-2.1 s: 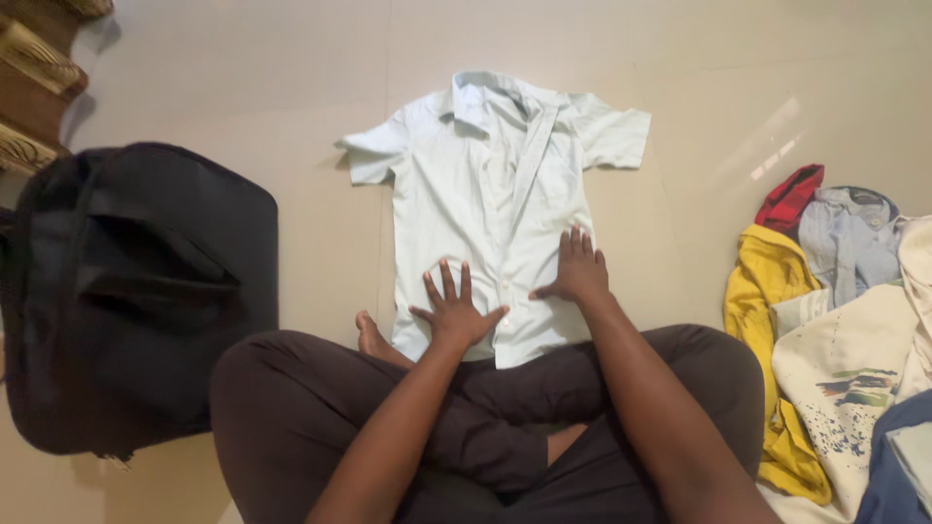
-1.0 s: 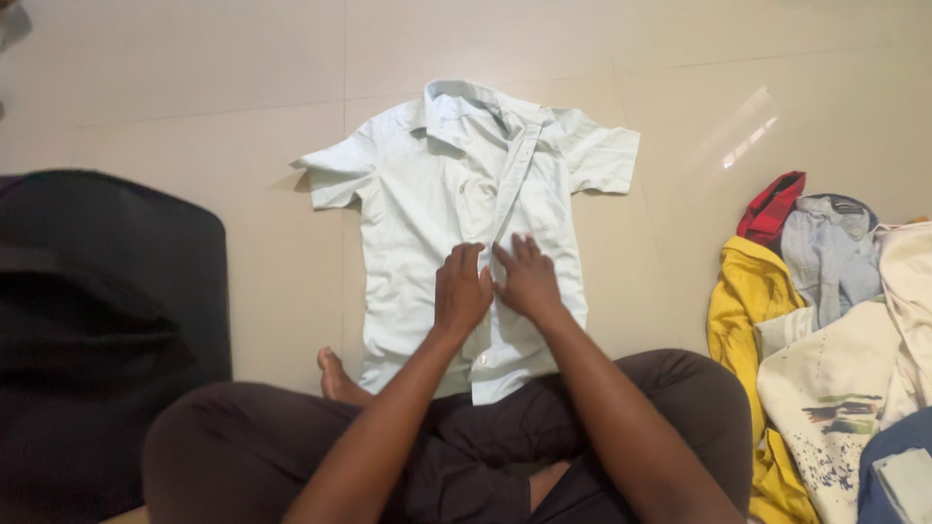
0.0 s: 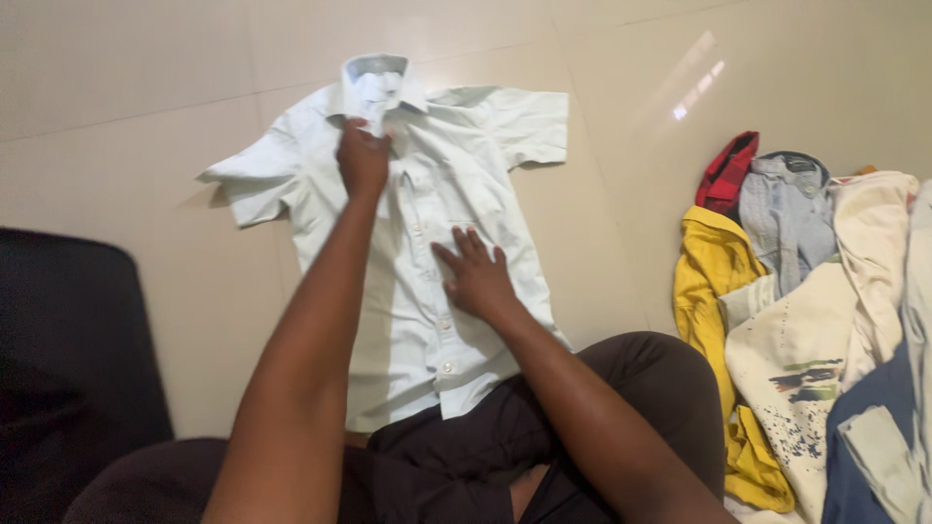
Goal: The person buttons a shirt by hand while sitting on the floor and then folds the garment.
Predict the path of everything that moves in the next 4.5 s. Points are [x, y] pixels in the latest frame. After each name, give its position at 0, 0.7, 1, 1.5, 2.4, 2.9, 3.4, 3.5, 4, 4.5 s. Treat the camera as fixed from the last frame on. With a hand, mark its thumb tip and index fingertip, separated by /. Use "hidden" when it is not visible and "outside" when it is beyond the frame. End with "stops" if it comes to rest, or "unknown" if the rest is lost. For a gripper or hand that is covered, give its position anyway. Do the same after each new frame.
left hand: [390, 137]/[365, 125] [404, 363]/[354, 295] [404, 374]/[344, 294] [435, 315]/[387, 255] [420, 295]/[418, 280] [432, 291]/[424, 286] [430, 290]/[423, 285] [430, 289]/[423, 285] [426, 286]/[423, 286] [426, 282]/[414, 275]
right hand: [447, 286]/[435, 244] [462, 292]/[486, 232] [452, 301]/[462, 239] [439, 299]/[446, 240] [434, 298]/[426, 271] [441, 284]/[441, 278] [445, 281]/[440, 275] [444, 281]/[440, 274] [452, 283]/[440, 276] [436, 286]/[432, 282]

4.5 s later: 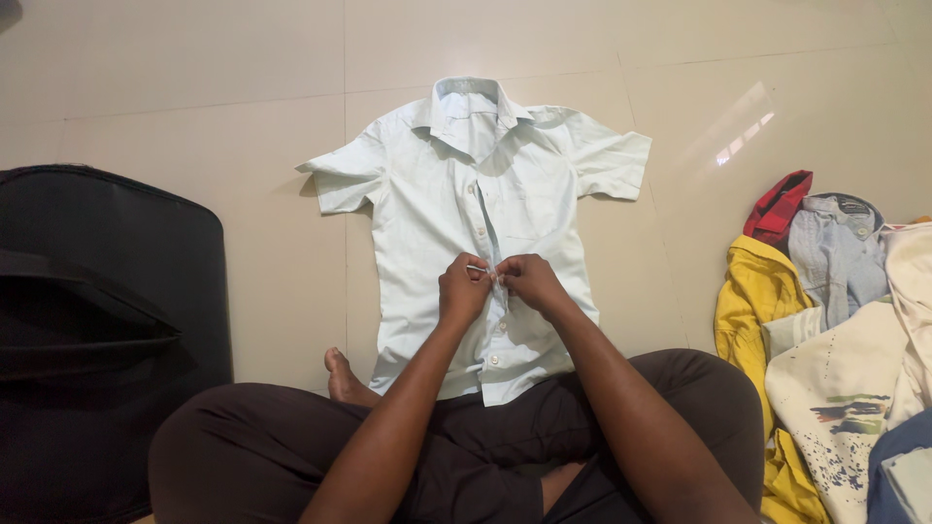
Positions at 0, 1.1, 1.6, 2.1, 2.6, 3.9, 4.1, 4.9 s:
right hand: [500, 281]/[496, 278] [505, 279]/[500, 269] [511, 276]/[515, 259] [501, 275]/[509, 261] [501, 273]/[510, 262] [506, 276]/[509, 267] [503, 280]/[508, 269] [494, 280]/[498, 271]

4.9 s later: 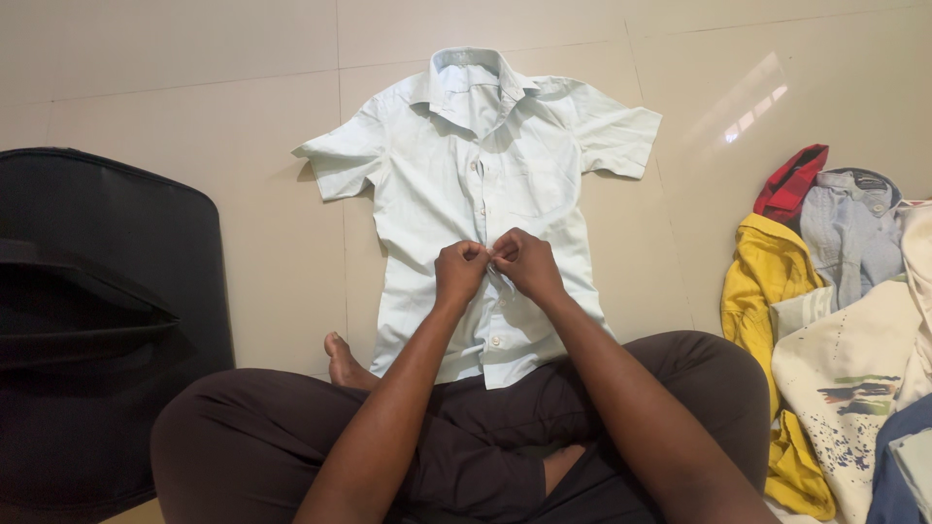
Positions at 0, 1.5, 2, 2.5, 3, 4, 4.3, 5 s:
pale mint short-sleeved shirt: [479, 215] [478, 213] [479, 214] [481, 214] [483, 211] [484, 238] stops
left hand: [486, 252]/[485, 253] [488, 253]/[486, 249] [490, 255]/[486, 249] [494, 262]/[473, 259] [503, 270]/[446, 217] [476, 255]/[468, 243] [487, 259]/[482, 256] [487, 261]/[484, 257]
right hand: [495, 261]/[499, 252] [497, 257]/[501, 251] [495, 256]/[498, 252] [489, 305]/[508, 276] [514, 246]/[551, 186] [499, 256]/[513, 238] [486, 266]/[500, 246] [510, 255]/[499, 248]

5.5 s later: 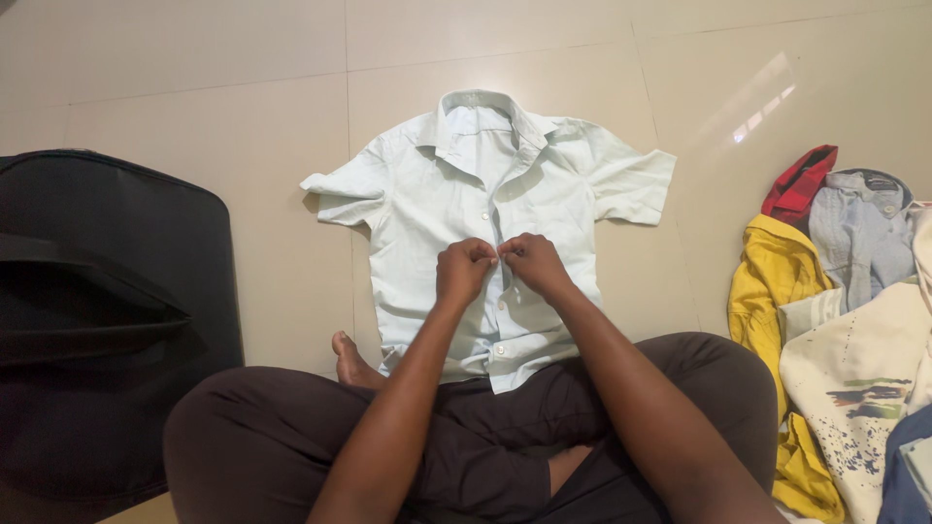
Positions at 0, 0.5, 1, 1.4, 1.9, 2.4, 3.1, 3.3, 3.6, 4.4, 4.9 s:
left hand: [491, 260]/[491, 258] [491, 258]/[476, 243] [492, 262]/[489, 256] stops

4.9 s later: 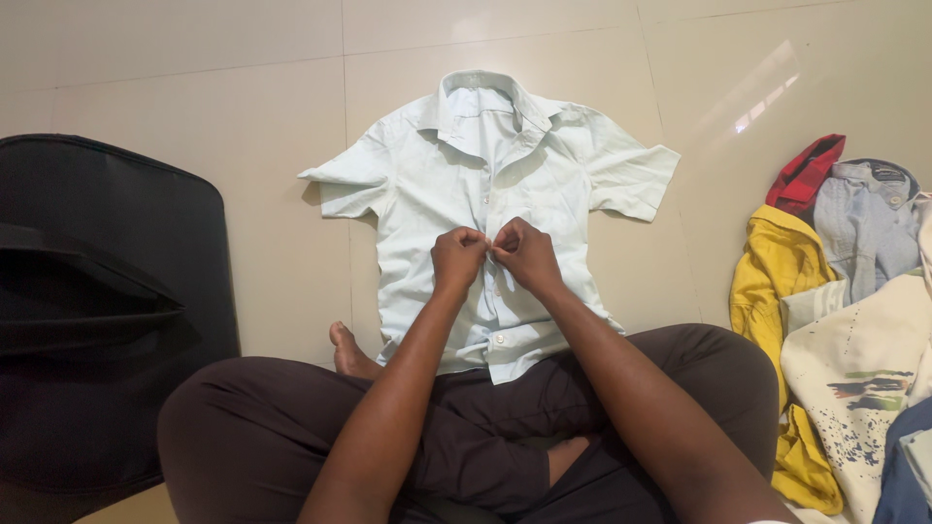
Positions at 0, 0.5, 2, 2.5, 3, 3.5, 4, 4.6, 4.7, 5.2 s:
pale mint short-sleeved shirt: [486, 223] [486, 223] [484, 223] [482, 224] [489, 222] [493, 235] [497, 256] [490, 251] stops
left hand: [486, 242]/[485, 241] [484, 245]/[483, 243] [487, 246]/[484, 240] [485, 251]/[479, 244] [494, 254]/[460, 222] [510, 298]/[460, 245] [509, 332]/[459, 259] [486, 243]/[480, 239] stops
right hand: [493, 251]/[503, 243] [491, 254]/[497, 248] [493, 249]/[493, 243] [497, 257]/[496, 238] [530, 265]/[556, 189] [537, 285]/[552, 213] [532, 292]/[553, 213] [498, 240]/[514, 228] [506, 234]/[519, 224] [500, 245]/[499, 235]

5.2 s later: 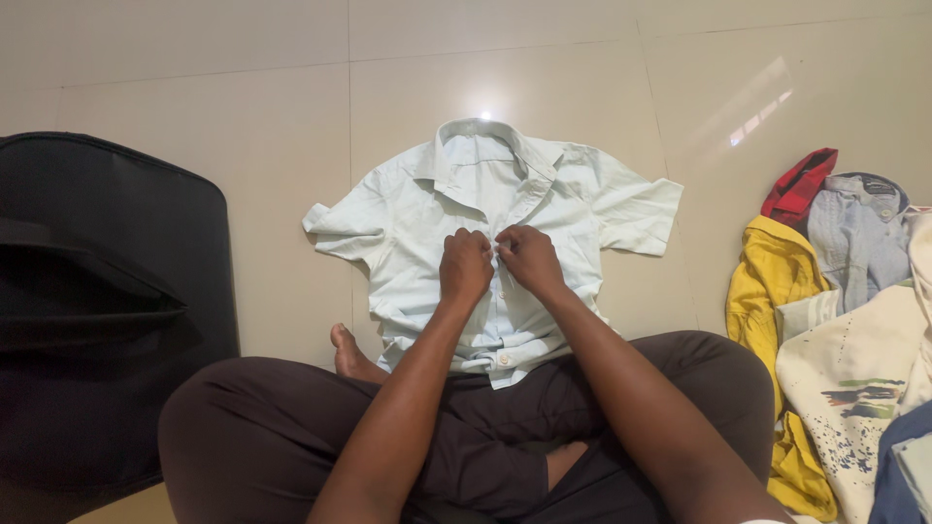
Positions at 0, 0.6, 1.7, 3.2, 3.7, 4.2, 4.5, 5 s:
right hand: [502, 250]/[501, 241] [501, 247]/[500, 245] [510, 243]/[525, 228] [505, 243]/[515, 238] stops

